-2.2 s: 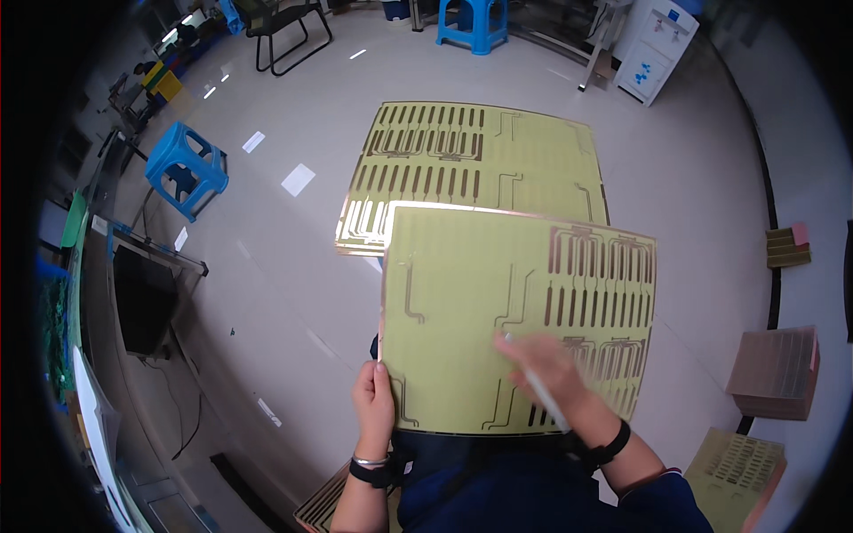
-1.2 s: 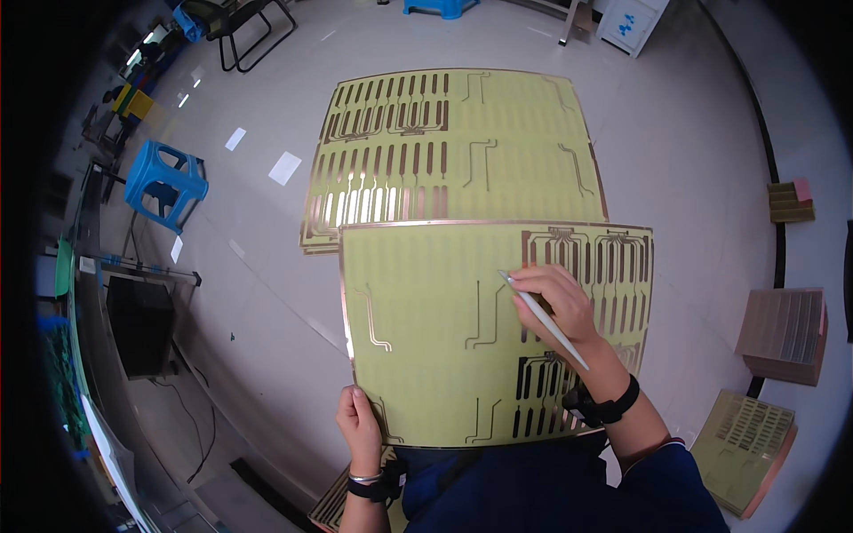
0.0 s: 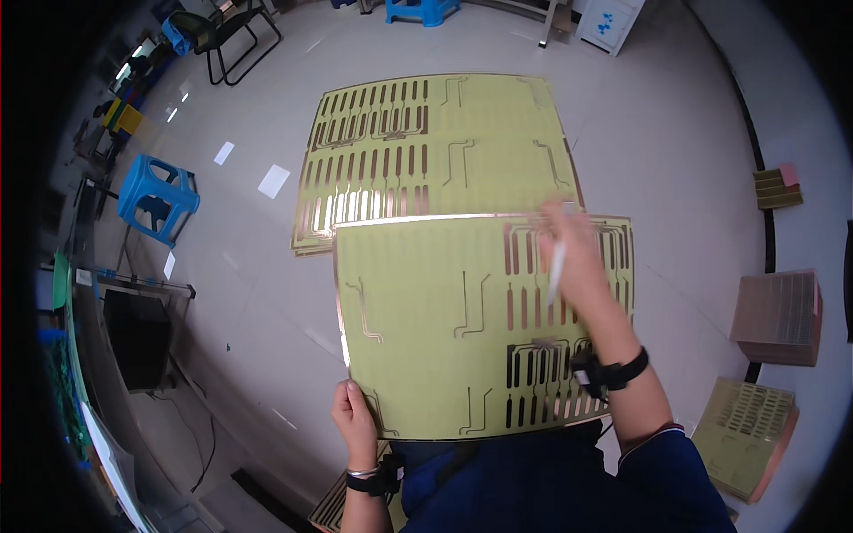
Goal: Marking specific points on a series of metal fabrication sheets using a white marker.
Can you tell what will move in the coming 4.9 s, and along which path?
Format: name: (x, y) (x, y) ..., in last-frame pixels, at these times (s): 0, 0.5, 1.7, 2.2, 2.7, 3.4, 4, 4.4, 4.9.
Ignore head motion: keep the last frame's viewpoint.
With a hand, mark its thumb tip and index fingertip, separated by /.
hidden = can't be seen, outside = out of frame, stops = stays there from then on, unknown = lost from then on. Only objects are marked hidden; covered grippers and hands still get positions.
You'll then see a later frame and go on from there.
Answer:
white pen-shaped tool: (557, 260) (648, 352) (677, 301) (678, 302) hidden hidden (691, 334) (656, 308) (378, 414)
green sheet with copper traces: (485, 328) (489, 323) (502, 294) (497, 289) (550, 405) (546, 327) (481, 303) (416, 324) (281, 376)
left hand: (350, 383)/(363, 394) (347, 374)/(358, 389) (317, 323)/(316, 299) (332, 326)/(348, 315) (299, 393)/(333, 360) (366, 379)/(358, 334) (328, 371)/(317, 338) (276, 374)/(260, 343) (361, 449)/(321, 418)
right hand: (543, 240)/(547, 206) (632, 327)/(619, 323) (656, 269)/(641, 257) (659, 267)/(646, 258) (754, 323)/(747, 282) (703, 298)/(692, 263) (661, 291)/(636, 259) (600, 277)/(565, 266) (330, 412)/(311, 383)

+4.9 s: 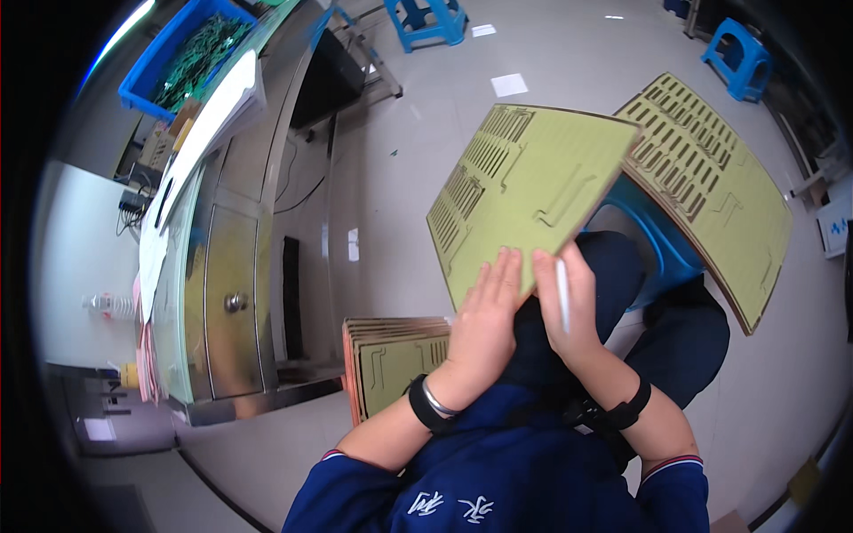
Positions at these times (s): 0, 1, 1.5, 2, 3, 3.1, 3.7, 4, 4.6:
white pen-shaped tool: (564, 293) (632, 316) (475, 353) (380, 355) (415, 350) (387, 339) (370, 325) (381, 309) (746, 353)
green sheet with copper traces: (520, 193) (420, 328) (422, 376) (438, 403) (454, 375) (436, 369) (433, 375) (425, 380) (389, 348)
stack of copper-edged green sheets: (393, 362) (393, 362) (393, 362) (415, 410) (450, 375) (433, 370) (431, 378) (411, 381) (360, 350)
left hand: (499, 307)/(512, 252) (394, 418)/(385, 394) (393, 443)/(384, 434) (396, 484)/(409, 473) (440, 427)/(453, 425) (452, 429)/(449, 422) (420, 427)/(437, 417) (420, 451)/(432, 441) (451, 407)/(460, 396)
right hand: (535, 254)/(534, 223) (594, 284)/(575, 258) (451, 348)/(425, 331) (378, 355)/(369, 354) (410, 350)/(411, 349) (390, 341)/(375, 335) (355, 331)/(345, 306) (368, 310)/(360, 285) (749, 313)/(749, 297)

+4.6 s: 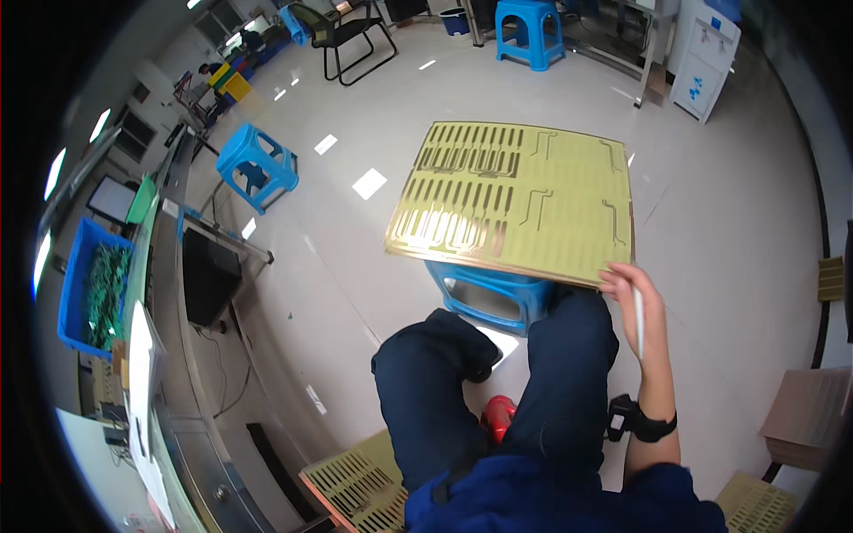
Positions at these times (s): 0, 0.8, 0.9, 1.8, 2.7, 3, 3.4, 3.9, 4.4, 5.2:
white pen-shaped tool: (640, 317) (634, 325) (633, 325) (728, 359) (483, 345) (484, 346) (484, 345) (502, 359) (566, 347) (555, 329)
green sheet with copper traces: (520, 193) (523, 193) (518, 192) (534, 266) (514, 260) (513, 260) (510, 260) (514, 266) (518, 272) (519, 280)
left hand: (417, 504)/(422, 492) (374, 243)/(379, 244) (378, 237)/(385, 245) (417, 318)/(424, 323) (451, 324)/(456, 317) (452, 322)/(456, 317) (450, 319)/(455, 315) (425, 318)/(437, 319) (466, 380)/(485, 363) (394, 333)/(390, 311)
right hand: (617, 283)/(610, 269) (629, 310)/(629, 289) (629, 308)/(628, 289) (719, 328)/(716, 315) (464, 338)/(456, 320) (467, 336)/(460, 320) (466, 334)/(459, 320) (480, 350)/(473, 335) (549, 331)/(551, 320) (542, 322)/(537, 296)

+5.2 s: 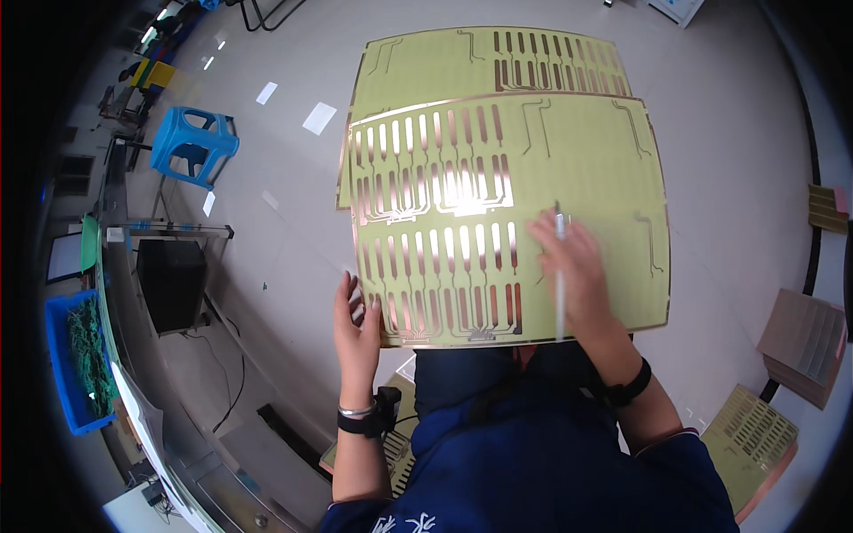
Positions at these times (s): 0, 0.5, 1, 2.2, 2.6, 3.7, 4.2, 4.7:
white pen-shaped tool: (560, 273) (655, 287) (695, 313) (590, 304) stops
green sheet with copper traces: (507, 216) (508, 215) (508, 212) (483, 214) (482, 213) (480, 211) hidden hidden
left hand: (370, 302)/(359, 276) (356, 279)/(372, 285) (340, 275)/(355, 280) (526, 354)/(553, 335) unknown
right hand: (542, 264)/(534, 235) (643, 261)/(646, 234) (676, 287)/(678, 269) (567, 286)/(564, 272) stops

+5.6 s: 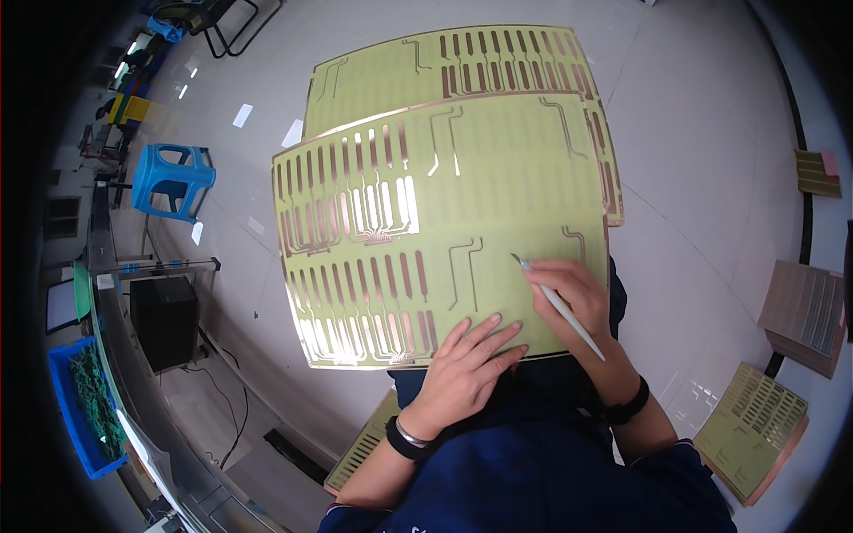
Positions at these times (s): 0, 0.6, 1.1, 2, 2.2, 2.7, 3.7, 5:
white pen-shaped tool: (560, 308) (544, 278) (514, 276) (581, 302) (579, 298) (578, 293) (570, 293) (629, 323)
green sheet with copper traces: (437, 229) (439, 232) (438, 253) (438, 237) (437, 234) (435, 235) (435, 232) (446, 252)
left hand: (497, 369)/(523, 352) (496, 368)/(521, 350) (494, 388)/(525, 374) (507, 378)/(532, 346) (503, 374)/(531, 344) (501, 374)/(529, 345) (502, 371)/(531, 344) (529, 388)/(559, 352)
right hand: (538, 285)/(533, 272) (531, 267)/(524, 235) (490, 271)/(477, 244) (558, 282)/(562, 265) (555, 278)/(562, 262) (555, 269)/(561, 257) (545, 273)/(550, 260) (621, 293)/(617, 269)

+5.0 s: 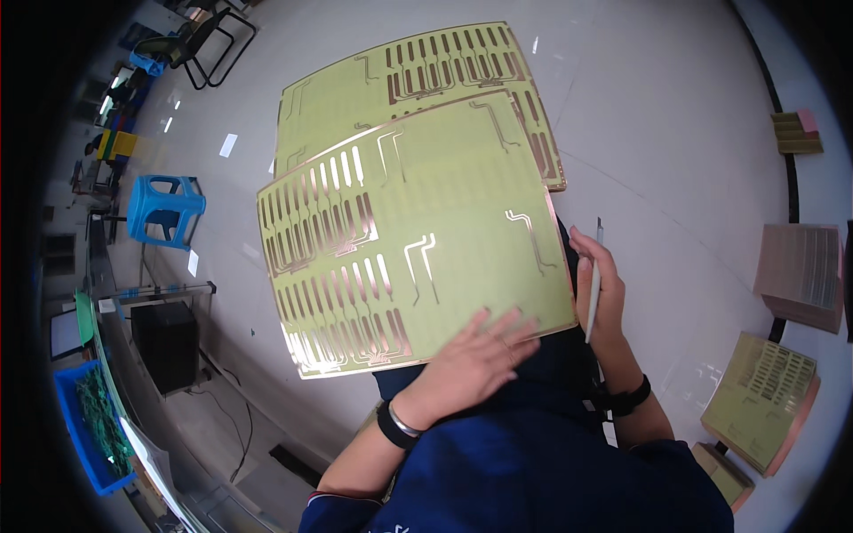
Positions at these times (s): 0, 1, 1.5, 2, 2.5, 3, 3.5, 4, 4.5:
white pen-shaped tool: (594, 286) (571, 335) (569, 325) (563, 315) (541, 345) (538, 345) (546, 354) stops
green sheet with copper traces: (407, 237) (408, 223) (405, 220) (403, 218) (405, 222) (404, 222) (403, 222) hidden hidden
left hand: (503, 363)/(526, 322) (457, 339)/(466, 276) stops
right hand: (581, 257)/(574, 236) (542, 319)/(545, 308) (541, 304)/(544, 295) (534, 294)/(538, 282) (513, 325)/(517, 319) (510, 326)/(513, 322) (513, 338)/(518, 336) stops

